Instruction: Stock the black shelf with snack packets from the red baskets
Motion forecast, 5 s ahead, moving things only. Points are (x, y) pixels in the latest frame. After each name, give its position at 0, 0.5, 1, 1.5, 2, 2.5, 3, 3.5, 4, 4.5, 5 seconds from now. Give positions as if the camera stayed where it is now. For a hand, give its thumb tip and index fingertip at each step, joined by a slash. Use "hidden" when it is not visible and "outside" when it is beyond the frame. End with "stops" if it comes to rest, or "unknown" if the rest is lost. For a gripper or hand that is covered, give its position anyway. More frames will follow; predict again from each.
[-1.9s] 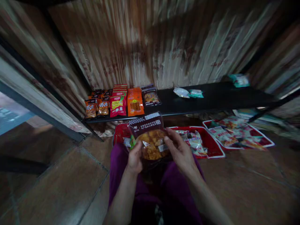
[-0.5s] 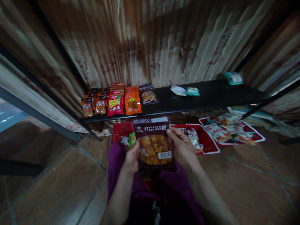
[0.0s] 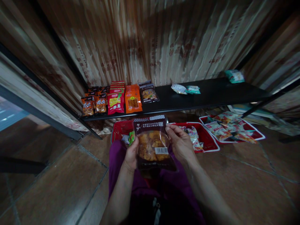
dark brown potato slice snack packet: (152, 143) (150, 139) (149, 130) (149, 130) (148, 128) (148, 127) (148, 130) (155, 131) (158, 134) (156, 114) (153, 95)
left hand: (139, 136)/(146, 133) (137, 135)/(143, 132) (143, 140)/(140, 130) (143, 138)/(139, 129) (146, 138)/(140, 129) (146, 138)/(144, 130) (150, 141)/(148, 131) (152, 143)/(152, 133) (147, 144)/(143, 136) (149, 123)/(147, 117) (147, 106)/(148, 102)
right hand: (166, 128)/(167, 126) (162, 137)/(161, 131) (161, 133)/(160, 128) (159, 142)/(160, 132) (160, 143)/(161, 127) (150, 141)/(156, 126) (153, 147)/(150, 131) (159, 146)/(157, 136) (167, 142)/(163, 141) (165, 118)/(163, 115) (159, 99)/(159, 99)

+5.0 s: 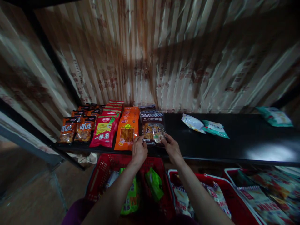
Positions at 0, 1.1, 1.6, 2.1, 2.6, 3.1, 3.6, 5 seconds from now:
dark brown potato slice snack packet: (153, 128) (155, 135) (154, 136) (155, 137) (155, 138) (155, 139) (155, 137) (152, 133)
left hand: (144, 143)/(145, 136) (151, 138)/(146, 128) (151, 135)/(145, 126) (156, 139)/(152, 130) (156, 139)/(152, 130) (155, 139)/(152, 130) (156, 140)/(152, 131) (151, 166)/(151, 151)
right hand: (162, 136)/(161, 133) (164, 121)/(167, 120) (161, 122)/(164, 119) (149, 118)/(150, 113) (148, 118)/(149, 115) (150, 116)/(152, 113) (151, 123)/(151, 117) (146, 145)/(143, 138)

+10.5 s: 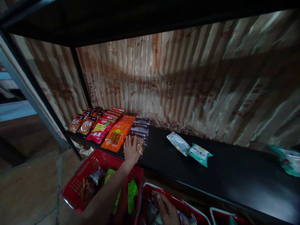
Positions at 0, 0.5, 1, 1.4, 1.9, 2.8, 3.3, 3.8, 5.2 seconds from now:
left hand: (138, 145)/(136, 137) (134, 148)/(131, 140) (134, 150)/(132, 141) (134, 150)/(132, 140) (134, 150)/(133, 140) (135, 149)/(132, 139) (129, 144)/(128, 138) (124, 144)/(122, 138) (124, 144)/(122, 139)

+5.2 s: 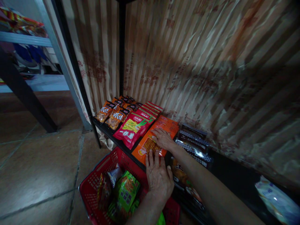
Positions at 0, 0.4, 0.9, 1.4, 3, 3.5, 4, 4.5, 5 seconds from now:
white snack packet with striped edges: (280, 201) (280, 201) (280, 201) (280, 201) (299, 222) (260, 195) outside outside outside
left hand: (167, 167)/(163, 156) (165, 164)/(161, 153) (159, 160)/(156, 152) (159, 160)/(156, 152) outside outside outside outside outside
right hand: (153, 136)/(151, 132) (150, 126)/(147, 124) (147, 123)/(145, 122) (148, 124)/(146, 124) outside (262, 215)/(268, 199) outside outside outside

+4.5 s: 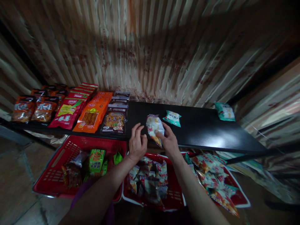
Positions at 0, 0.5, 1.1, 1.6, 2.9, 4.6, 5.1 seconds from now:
white snack packet with striped edges: (155, 129) (159, 138) (168, 141) (182, 209) hidden hidden hidden
left hand: (144, 136)/(144, 127) (153, 133)/(153, 134) (159, 137)/(159, 135) (160, 174)/(160, 166) outside outside outside
right hand: (156, 130)/(160, 123) (163, 137)/(158, 134) (174, 150)/(170, 142) (198, 219)/(179, 191) outside outside unknown

